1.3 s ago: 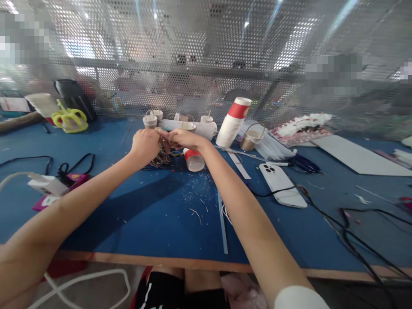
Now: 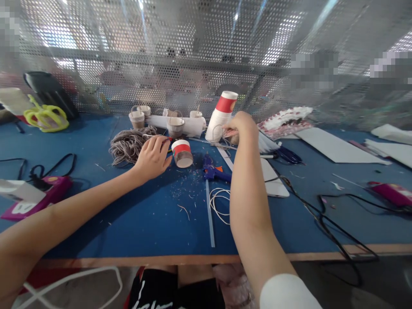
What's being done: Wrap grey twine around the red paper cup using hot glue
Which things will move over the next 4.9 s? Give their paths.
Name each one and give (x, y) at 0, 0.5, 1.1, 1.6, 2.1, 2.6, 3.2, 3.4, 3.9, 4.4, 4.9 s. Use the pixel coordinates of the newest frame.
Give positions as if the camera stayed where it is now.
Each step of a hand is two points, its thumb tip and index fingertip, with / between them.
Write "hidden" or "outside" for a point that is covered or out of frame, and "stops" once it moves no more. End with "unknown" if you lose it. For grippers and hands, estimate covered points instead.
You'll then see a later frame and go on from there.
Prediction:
red and white paper cup with twine-wrapped base: (182, 154) (182, 154) (184, 156) (174, 157) (176, 160) (172, 157) (169, 149) (168, 148) (170, 150) (172, 152) (174, 155)
blue hot glue gun: (214, 172) (214, 172) (214, 172) (214, 172) (214, 172) (211, 169) (223, 148) (220, 148) (219, 151) (217, 150) (210, 158)
strand of grey twine: (218, 141) (216, 145) (202, 145) (196, 146) stops
left hand: (170, 154)/(170, 143) (172, 161)/(178, 145) (172, 161)/(181, 146) (178, 168)/(172, 140) (178, 172)/(180, 147) (176, 171)/(173, 140) (171, 164)/(162, 137) (172, 166)/(163, 136) (174, 166)/(162, 130) (174, 166)/(173, 136) (172, 167)/(175, 140)

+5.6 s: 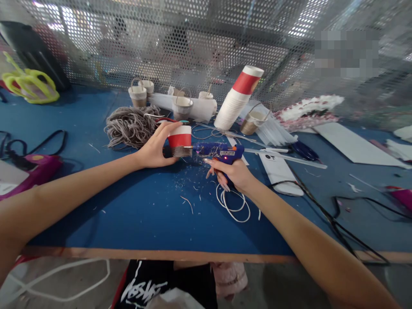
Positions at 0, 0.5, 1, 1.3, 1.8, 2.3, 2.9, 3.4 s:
right hand: (204, 159)/(214, 172) (205, 161)/(215, 173) (204, 161)/(217, 174) (204, 162)/(218, 174) (205, 163)/(219, 174) (205, 163)/(221, 173) (207, 163)/(222, 174) (211, 164)/(222, 173)

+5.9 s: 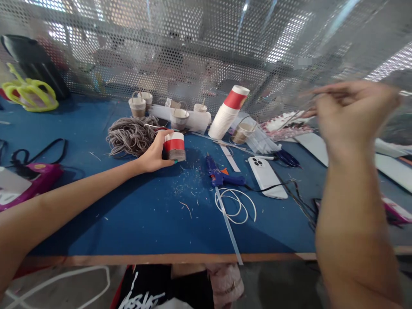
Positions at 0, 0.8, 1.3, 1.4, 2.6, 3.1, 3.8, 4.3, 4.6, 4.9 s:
red and white paper cup with twine-wrapped base: (175, 147) (180, 155) (184, 162) (184, 162) (189, 170) stops
strand of grey twine: hidden (231, 149) (225, 151) (224, 151) (205, 185) stops
left hand: (173, 162)/(173, 132) (174, 170)/(180, 140) (181, 178)/(187, 144) (181, 179)/(188, 144) (182, 188)/(186, 150) (183, 184)/(182, 159) (184, 184)/(183, 165) stops

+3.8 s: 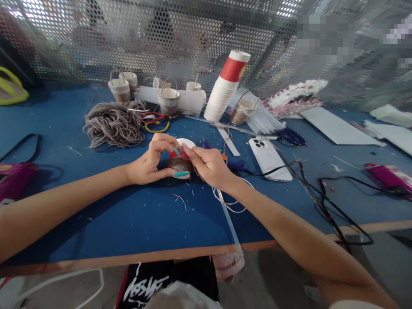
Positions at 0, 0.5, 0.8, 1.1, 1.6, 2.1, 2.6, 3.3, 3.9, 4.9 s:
red and white paper cup with twine-wrapped base: (182, 159) (182, 159) (182, 159) (182, 159) (182, 159) (182, 159) (182, 159) (182, 159) (182, 159) (167, 140)
strand of grey twine: (200, 173) (200, 174) (200, 174) (200, 174) (199, 174) (200, 174) (200, 174) (200, 174) (199, 173) (187, 153)
left hand: (176, 174)/(172, 152) (176, 173)/(172, 153) (175, 173)/(174, 153) (176, 172)/(174, 154) (176, 173)/(174, 154) (176, 172)/(175, 153) (175, 173)/(175, 151) (174, 171)/(176, 150) (176, 177)/(172, 136) (158, 155)/(156, 113)
right hand: (185, 149)/(197, 166) (184, 150)/(196, 166) (184, 149)/(195, 165) (184, 149)/(196, 165) (185, 151)/(196, 165) (185, 151)/(197, 165) (185, 152)/(197, 165) (186, 151)/(200, 165) (188, 152)/(199, 166) (211, 176)/(204, 171)

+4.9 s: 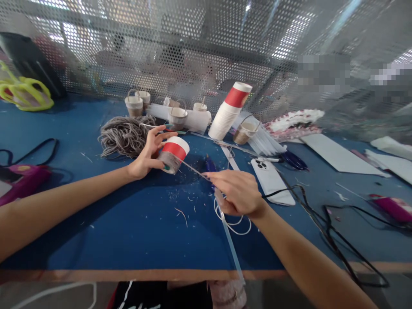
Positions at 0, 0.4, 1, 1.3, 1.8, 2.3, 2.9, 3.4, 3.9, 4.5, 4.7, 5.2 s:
red and white paper cup with twine-wrapped base: (173, 154) (173, 159) (173, 165) (174, 164) (173, 163) (174, 164) stops
strand of grey twine: (192, 168) (202, 178) (178, 170) (177, 170) (177, 169) (177, 171) (177, 172) stops
left hand: (163, 167)/(165, 129) (151, 161)/(173, 136) (152, 167)/(177, 140) (153, 167)/(177, 139) (152, 165)/(176, 138) (153, 167)/(176, 139) (154, 168)/(177, 140) (157, 166)/(178, 141) (160, 156)/(183, 142) (165, 162)/(182, 143) stops
right hand: (213, 193)/(206, 188) (212, 206)/(212, 211) (188, 192)/(186, 185) (191, 191)/(182, 182) (189, 189)/(189, 189) (192, 187)/(185, 180) (190, 187)/(188, 184) (191, 185)/(183, 172) (192, 183)/(188, 178) (192, 185)/(181, 177) (193, 185)/(182, 180) (193, 188)/(182, 179)

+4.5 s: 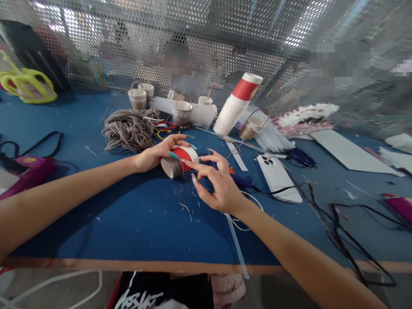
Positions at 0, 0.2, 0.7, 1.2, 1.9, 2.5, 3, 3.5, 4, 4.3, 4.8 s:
right hand: (197, 180)/(187, 173) (198, 181)/(187, 175) (199, 184)/(187, 174) (197, 183)/(185, 176) (201, 187)/(200, 197) (196, 188)/(184, 182) (195, 188)/(191, 192) (198, 189)/(203, 200) (197, 190)/(183, 186) (204, 187)/(208, 198) (181, 182)/(202, 150)

